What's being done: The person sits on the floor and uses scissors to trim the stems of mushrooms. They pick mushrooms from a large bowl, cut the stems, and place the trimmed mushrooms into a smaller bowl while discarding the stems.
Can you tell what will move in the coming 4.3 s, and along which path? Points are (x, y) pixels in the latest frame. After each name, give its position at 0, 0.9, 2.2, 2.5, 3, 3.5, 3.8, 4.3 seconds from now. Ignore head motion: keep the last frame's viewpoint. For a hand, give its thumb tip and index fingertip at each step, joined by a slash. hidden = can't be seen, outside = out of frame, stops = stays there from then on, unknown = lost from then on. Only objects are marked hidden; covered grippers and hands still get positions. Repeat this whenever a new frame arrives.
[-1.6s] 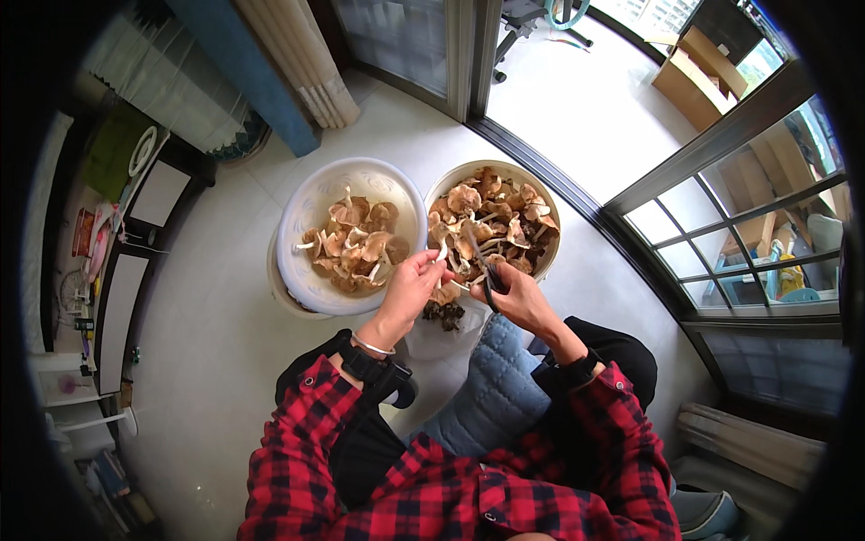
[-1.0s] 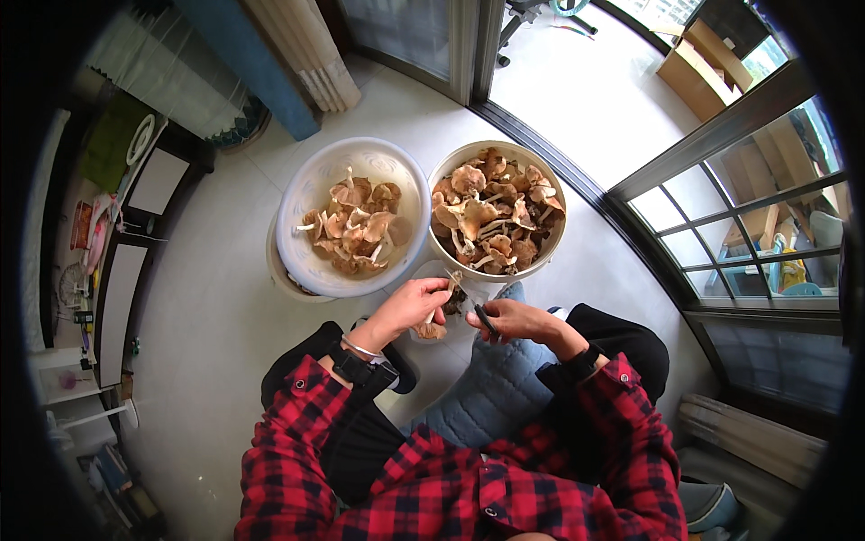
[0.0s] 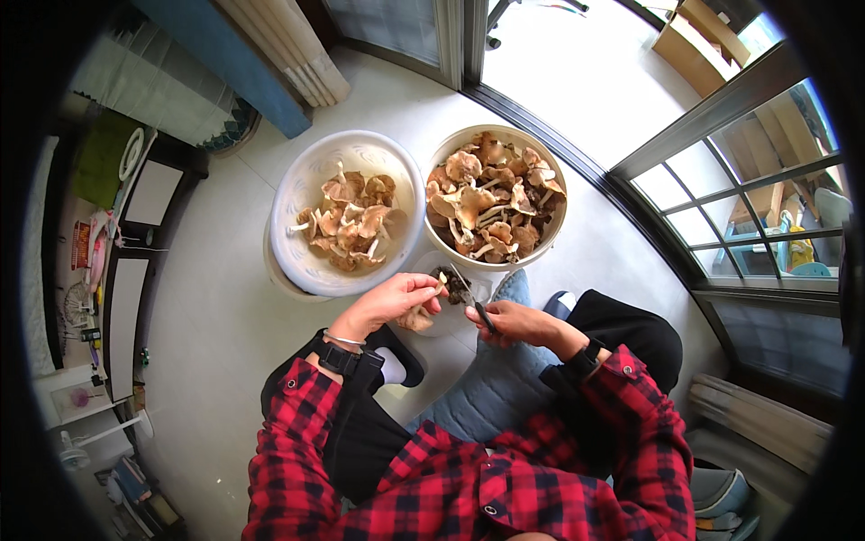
black-handled scissors: (476, 304) (474, 321) (477, 251) (471, 268) (457, 289) (520, 240) (538, 228) (482, 238)
small brown mushroom: (420, 312) (418, 329) (418, 280) (423, 257) (356, 183) hidden hidden hidden
broad tan-capped mushroom: (473, 204) (473, 204) (473, 204) (473, 204) (473, 204) (479, 199) (472, 189) (463, 264)
left hand: (437, 292)/(444, 298) (441, 302)/(443, 313) (415, 239)/(431, 238) (406, 220)/(421, 221) (352, 178)/(355, 172) (470, 209)/(468, 178) (468, 205)/(462, 189) (457, 266)/(450, 251)
right hand: (466, 310)/(485, 336) (466, 331)/(501, 345) (456, 279)/(465, 268) (455, 283)/(459, 269) (450, 308)/(466, 297) (496, 247)/(505, 245) (513, 234)/(521, 233) (467, 257)/(480, 252)

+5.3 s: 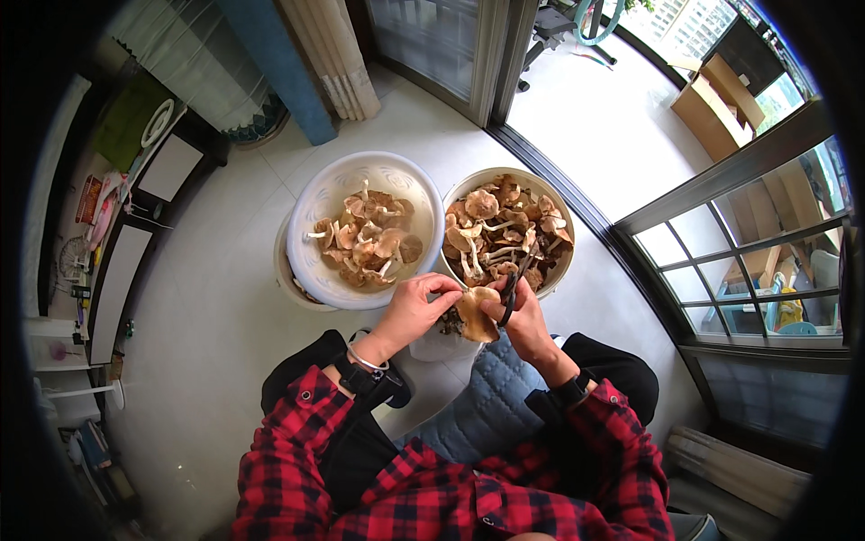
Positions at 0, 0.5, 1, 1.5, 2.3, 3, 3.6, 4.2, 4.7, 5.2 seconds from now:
black-handled scissors: (514, 284) (508, 291) (522, 284) (508, 312) (496, 332) (484, 354) (501, 318) (496, 303) (498, 292) (548, 270)
broad tan-capped mushroom: (477, 311) (479, 321) (484, 310) (473, 316) (444, 327) (430, 352) (439, 305) (454, 294) (403, 201) hidden
left hand: (457, 294)/(456, 289) (457, 299)/(454, 297) (464, 309)/(467, 313) (457, 294)/(467, 305) (454, 308)/(460, 312) (454, 333)/(452, 342) (432, 272)/(447, 280) (445, 269)/(453, 269) (403, 187)/(405, 181) (460, 227)/(465, 224)
right hand: (485, 302)/(495, 287) (485, 310)/(492, 294) (495, 295)/(502, 286) (482, 333)/(491, 314) (485, 340)/(498, 348) (477, 365)/(508, 379) (484, 325)/(489, 334) (476, 325)/(483, 305) (479, 311)/(491, 301) (523, 279)/(531, 278)

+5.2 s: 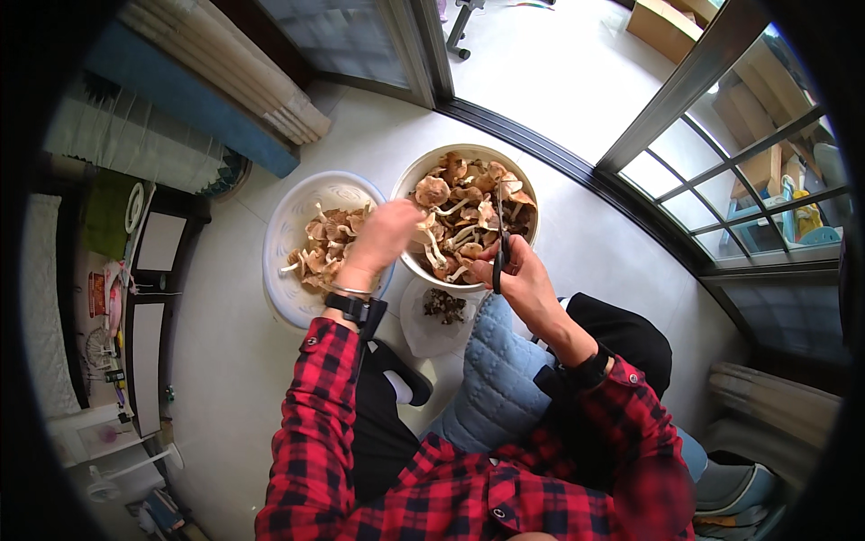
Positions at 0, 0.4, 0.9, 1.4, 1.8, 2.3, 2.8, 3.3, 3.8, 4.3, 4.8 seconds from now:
black-handled scissors: (501, 243) (507, 242) (500, 234) (481, 228) (476, 258) (471, 271) (487, 261) (464, 279) (474, 294) (486, 312) (486, 321)
cluster of brown mushrooms with joined stems: (424, 229) (432, 239) (428, 241) (454, 281) (418, 294) (414, 296) (416, 284) (391, 286) (427, 323) (424, 350) (423, 355)
left hand: (412, 222)/(416, 217) (428, 238)/(436, 236) (416, 223)/(431, 213) (444, 270)/(463, 261) (395, 283)/(397, 269) (390, 278)/(392, 271) (392, 285)/(396, 268) (354, 261)/(375, 257) (435, 302)/(439, 304) (441, 322)/(446, 328) (446, 329)/(440, 340)
right hand: (473, 262)/(488, 256) (481, 260)/(494, 253) (478, 251)/(494, 246) (463, 246)/(478, 243) (452, 276)/(463, 269) (446, 293)/(450, 283) (458, 284)/(470, 275) (446, 300)/(453, 287) (465, 322)/(493, 304) (487, 342)/(509, 315) (487, 350)/(512, 323)

